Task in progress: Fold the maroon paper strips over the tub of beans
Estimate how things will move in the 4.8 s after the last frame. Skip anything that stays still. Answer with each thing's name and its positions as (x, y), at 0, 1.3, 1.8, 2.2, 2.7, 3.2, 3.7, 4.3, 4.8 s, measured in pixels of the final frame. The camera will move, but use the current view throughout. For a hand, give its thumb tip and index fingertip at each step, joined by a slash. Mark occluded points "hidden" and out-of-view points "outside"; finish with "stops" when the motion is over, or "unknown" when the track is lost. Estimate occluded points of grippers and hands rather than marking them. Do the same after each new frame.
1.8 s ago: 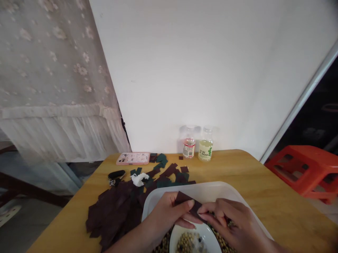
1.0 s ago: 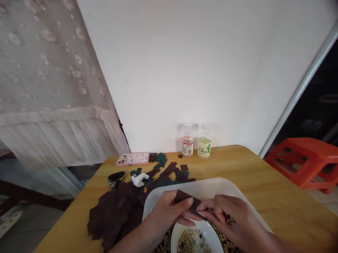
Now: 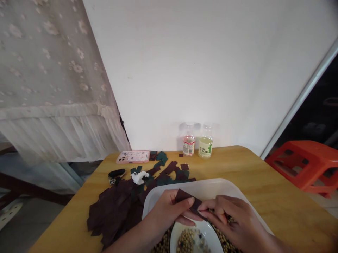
maroon paper strip: (191, 202) (191, 203) (190, 197) (190, 194) (192, 190) (198, 197) (202, 200) stops
left hand: (198, 199)/(199, 205) (197, 200)/(199, 205) (193, 197)/(196, 196) (194, 197)/(191, 193) (192, 193)/(190, 192) (197, 197)/(196, 200) (201, 199)/(198, 208) stops
right hand: (207, 212)/(225, 229) (207, 212)/(226, 230) (208, 208)/(229, 226) (211, 208)/(232, 227) (208, 210)/(229, 226) (208, 212)/(228, 229) (209, 211)/(229, 234) (209, 209)/(212, 222) (209, 207)/(217, 223)

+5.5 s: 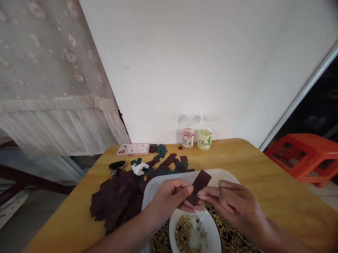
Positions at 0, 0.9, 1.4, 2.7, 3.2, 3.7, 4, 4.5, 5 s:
maroon paper strip: (199, 187) (196, 188) (197, 188) (194, 186) (190, 188) stops
left hand: (197, 186)/(197, 195) (195, 186)/(197, 195) (196, 185)/(197, 196) (194, 184)/(192, 191) (190, 182)/(188, 185) (194, 186)/(195, 188) (197, 191)/(203, 191) unknown
right hand: (208, 191)/(223, 208) (212, 185)/(229, 204) (213, 182)/(234, 205) (212, 182)/(237, 200) (204, 197)/(206, 205) (205, 198)/(207, 207) (208, 198)/(222, 218) (209, 196)/(214, 207) (210, 197)/(211, 205)

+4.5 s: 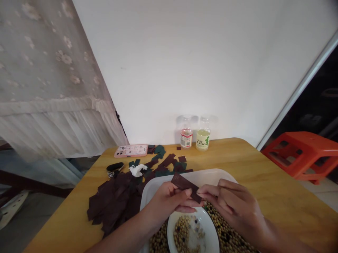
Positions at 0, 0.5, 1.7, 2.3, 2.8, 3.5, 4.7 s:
maroon paper strip: (187, 188) (187, 187) (187, 188) (195, 188) (196, 190) (195, 188) (194, 187)
right hand: (206, 196)/(210, 208) (207, 197)/(208, 206) (205, 196)/(211, 210) (200, 205)/(198, 209) (201, 201)/(216, 220) (202, 203)/(216, 218) (204, 202)/(207, 214)

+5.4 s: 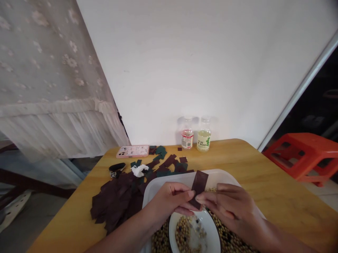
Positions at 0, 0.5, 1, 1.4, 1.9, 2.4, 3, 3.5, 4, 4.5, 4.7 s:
maroon paper strip: (198, 189) (198, 189) (198, 193) (198, 191) (198, 188) (206, 190) (204, 194) (199, 184) (200, 190) (199, 186) (200, 189)
left hand: (196, 191)/(195, 199) (196, 191)/(194, 197) (197, 194)/(199, 201) (196, 192)/(197, 198) (194, 189)/(197, 192) (197, 198)/(198, 192) (197, 198)/(196, 192) (191, 188)/(191, 184) (194, 193)/(194, 189) (192, 191)/(192, 187) (194, 193)/(194, 189)
right hand: (205, 200)/(207, 212) (204, 200)/(202, 207) (208, 190)/(205, 190) (207, 194)/(205, 196) (207, 192)/(205, 194) (208, 198)/(203, 199) (207, 198)/(201, 198) (206, 195)/(203, 195) (208, 187)/(203, 188) stops

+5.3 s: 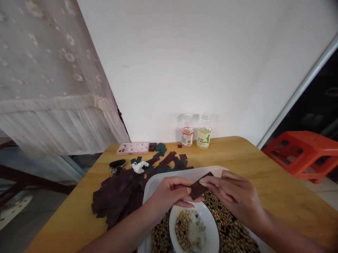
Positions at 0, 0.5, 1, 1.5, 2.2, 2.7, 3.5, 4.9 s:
maroon paper strip: (201, 186) (203, 190) (202, 187) (202, 185) (200, 183) (200, 183) (198, 180) (197, 179)
left hand: (193, 191)/(195, 187) (195, 193)/(197, 189) (194, 191)/(195, 187) (194, 189)/(195, 185) (193, 186)/(194, 184) (193, 186)/(193, 184) (192, 184)/(191, 181) (192, 183)/(191, 180)
right hand: (209, 186)/(204, 185) (207, 191)/(200, 189) (207, 190)/(201, 191) (207, 186)/(202, 188) (207, 183)/(202, 183) (206, 182)/(221, 194) (208, 182)/(220, 194) (210, 176)/(207, 178)

